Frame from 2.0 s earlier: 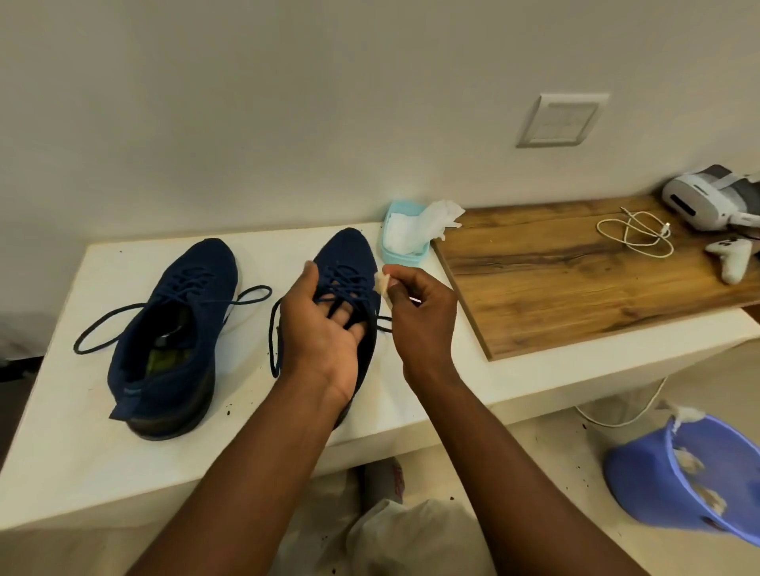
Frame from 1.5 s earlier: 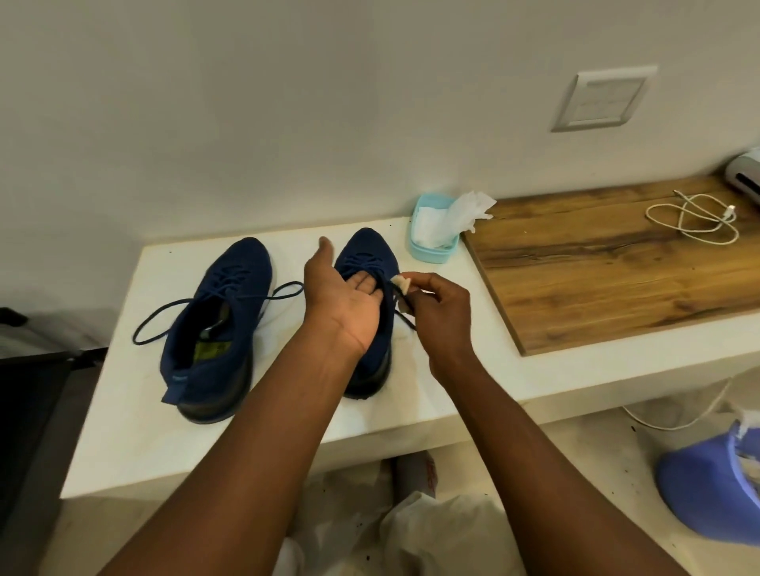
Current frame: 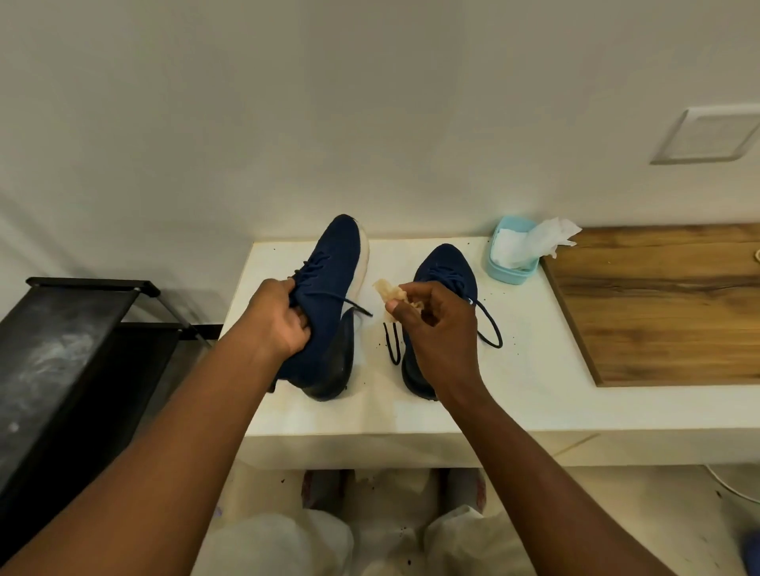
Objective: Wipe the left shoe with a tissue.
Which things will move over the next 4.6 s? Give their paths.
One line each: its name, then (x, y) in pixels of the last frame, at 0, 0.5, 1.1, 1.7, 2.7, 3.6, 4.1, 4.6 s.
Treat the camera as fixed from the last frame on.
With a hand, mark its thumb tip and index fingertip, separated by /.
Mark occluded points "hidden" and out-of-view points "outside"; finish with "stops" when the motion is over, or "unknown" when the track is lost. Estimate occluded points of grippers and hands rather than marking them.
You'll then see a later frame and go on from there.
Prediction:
navy blue sneaker (left foot): (327, 306) (327, 384) (326, 385) (323, 386) (309, 383) (304, 365) (311, 365) (313, 358)
crumpled brown-stained tissue: (391, 293) (361, 306) (341, 323) (341, 320) (331, 343) (290, 500) (365, 376) (359, 368)
left hand: (302, 282)/(317, 278) (333, 376)/(334, 367) (306, 336)/(330, 334) (287, 338)/(323, 340) (295, 349)/(307, 350) (277, 333)/(299, 335) (337, 390)/(323, 362) (315, 349)/(316, 343)
right hand: (395, 296)/(401, 286) (380, 306)/(374, 295) (350, 327)/(340, 323) (348, 330)/(337, 320) (333, 345)/(327, 339) (306, 515)/(279, 513) (377, 383)/(368, 366) (375, 370)/(359, 363)

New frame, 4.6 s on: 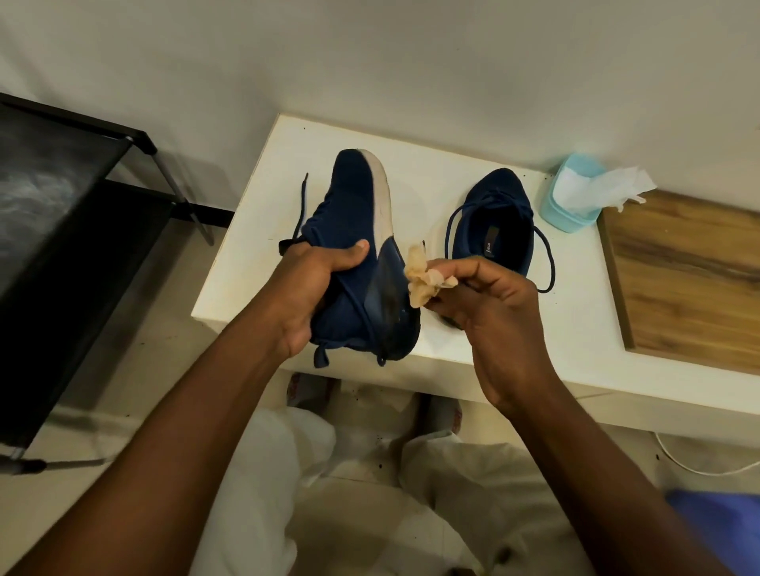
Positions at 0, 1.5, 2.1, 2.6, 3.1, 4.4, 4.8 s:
crumpled brown-stained tissue: (424, 279) (375, 295) (374, 342) (356, 317) (371, 318) (372, 229) (359, 169)
left hand: (367, 248)/(363, 243) (368, 255)/(354, 255) (367, 256)/(352, 255) (367, 253)/(359, 257) (364, 252)/(351, 256) (367, 262)/(359, 266) (365, 258)/(347, 257)
right hand: (440, 286)/(427, 273) (397, 297)/(374, 293) (395, 350)/(377, 341) (374, 332)/(361, 313) (394, 335)/(377, 324) (398, 236)/(378, 230) (381, 176)/(365, 173)

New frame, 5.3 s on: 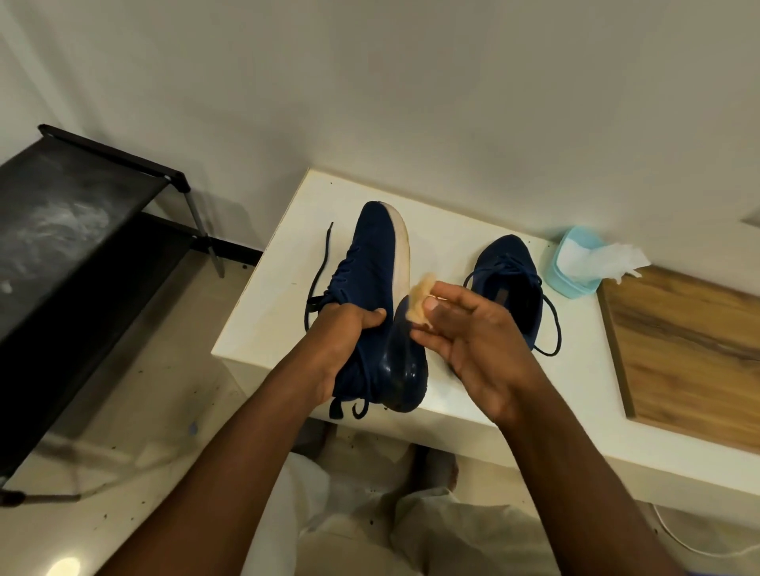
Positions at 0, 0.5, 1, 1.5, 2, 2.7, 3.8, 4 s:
navy blue sneaker (left foot): (374, 306) (375, 306) (376, 306) (377, 306) (369, 306) (374, 307) (401, 308) (401, 308)
crumpled brown-stained tissue: (419, 299) (427, 295) (437, 299) (409, 283) (391, 316) (395, 281) (459, 302) (530, 288)
left hand: (385, 316)/(378, 316) (386, 313)/(368, 314) (385, 311)/(363, 312) (388, 315)/(375, 314) (381, 312)/(358, 319) (386, 309)/(370, 308) (451, 297)/(446, 257) (519, 285)/(509, 228)
right hand: (428, 305)/(420, 288) (451, 286)/(420, 282) (441, 295)/(433, 285) (426, 281)/(415, 273) (405, 318)/(385, 310) (409, 284)/(391, 277) (468, 295)/(471, 281) (542, 283)/(549, 267)

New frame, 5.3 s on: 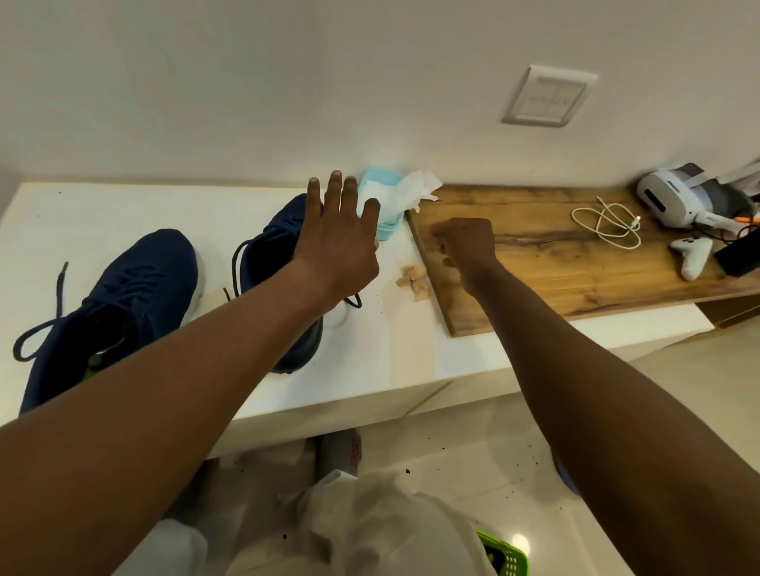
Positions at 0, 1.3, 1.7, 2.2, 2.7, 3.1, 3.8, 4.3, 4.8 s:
white wet tissue: (407, 191) (393, 200) (400, 193) (397, 192) (399, 207) (395, 208) (398, 219) (401, 220) (407, 183)
left hand: (371, 237)/(368, 194) (369, 216)/(354, 176) (361, 215)/(344, 179) (362, 214)/(345, 184) (364, 215)/(347, 186) (361, 216)/(344, 192) (362, 218)/(347, 205) (363, 223)/(352, 210) (362, 222)/(351, 210)
right hand: (435, 237)/(437, 244) (396, 187)/(422, 181) (435, 180)/(429, 164) (423, 178)/(408, 175) (410, 193)/(421, 185) (411, 187)/(409, 187) (414, 200)/(412, 192) (424, 200)/(423, 202) (426, 156)/(430, 150)

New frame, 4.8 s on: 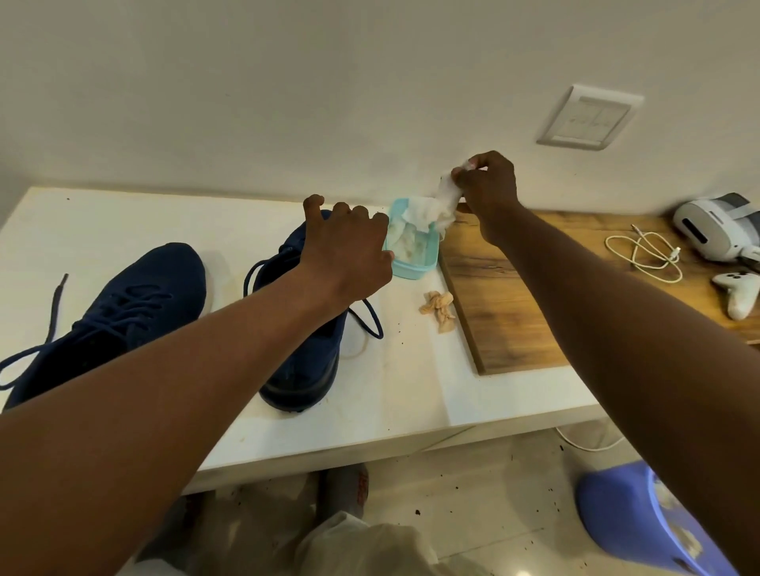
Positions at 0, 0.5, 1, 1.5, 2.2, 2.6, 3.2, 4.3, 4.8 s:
white wet tissue: (437, 203) (445, 173) (434, 189) (327, 243) (191, 273) (176, 286) (133, 274) (173, 288) (176, 293)
left hand: (389, 244)/(377, 230) (387, 238)/(377, 226) (412, 198)/(402, 178) (309, 230)/(322, 221) (165, 315)/(169, 266) (171, 295)/(146, 250) (112, 261)/(148, 252) (25, 230)/(108, 245) (146, 308)/(136, 254)
right hand: (459, 175)/(464, 170) (448, 146)/(453, 157) (426, 140)/(427, 169) (354, 190)/(378, 180) (220, 243)/(195, 239) (190, 253)/(205, 229) (148, 271)/(183, 236) (258, 221)/(242, 245) (234, 234)/(249, 238)

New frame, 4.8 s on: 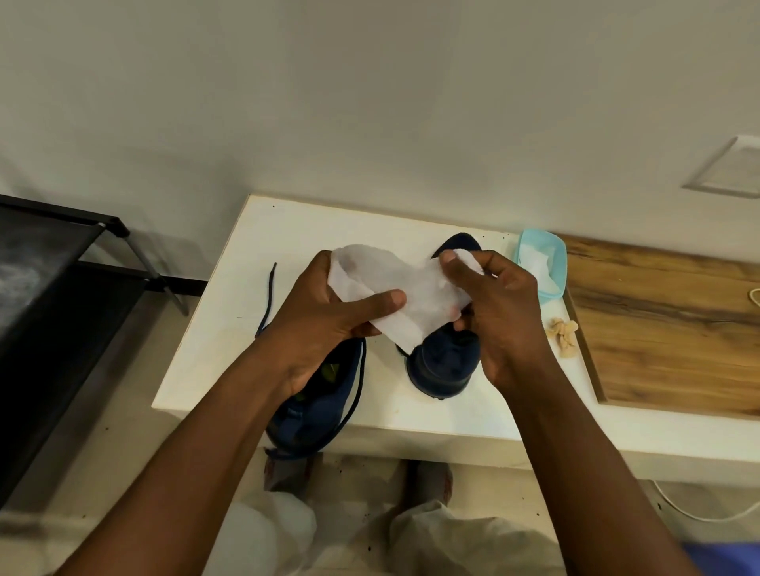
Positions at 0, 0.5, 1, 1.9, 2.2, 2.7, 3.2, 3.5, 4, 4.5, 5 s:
navy blue sneaker (left foot): (318, 374) (318, 374) (318, 374) (318, 374) (318, 374) (336, 339) (295, 314) (307, 317) (299, 321) (287, 314) (280, 317)
white wet tissue: (401, 292) (414, 293) (375, 286) (415, 289) (380, 285) (399, 290) (374, 250) (313, 315) (358, 286) (316, 320) (333, 296)
left hand: (401, 301)/(374, 261) (378, 310)/(385, 267) (365, 285)/(374, 259) (320, 305)/(313, 333) (322, 297)/(344, 326) (330, 301)/(337, 294) (371, 334)/(373, 341) (352, 349)/(345, 328) (305, 315)/(332, 307) (269, 304)/(326, 305) (300, 300)/(332, 297)
right hand: (447, 255)/(450, 258) (473, 237)/(470, 258) (449, 241)/(409, 246) (422, 289)/(413, 291) (389, 302)/(377, 293) (409, 289)/(402, 265) (397, 265)/(374, 253) (350, 336)/(317, 321) (390, 316)/(366, 287) (311, 365)/(291, 335) (341, 322)/(331, 291)

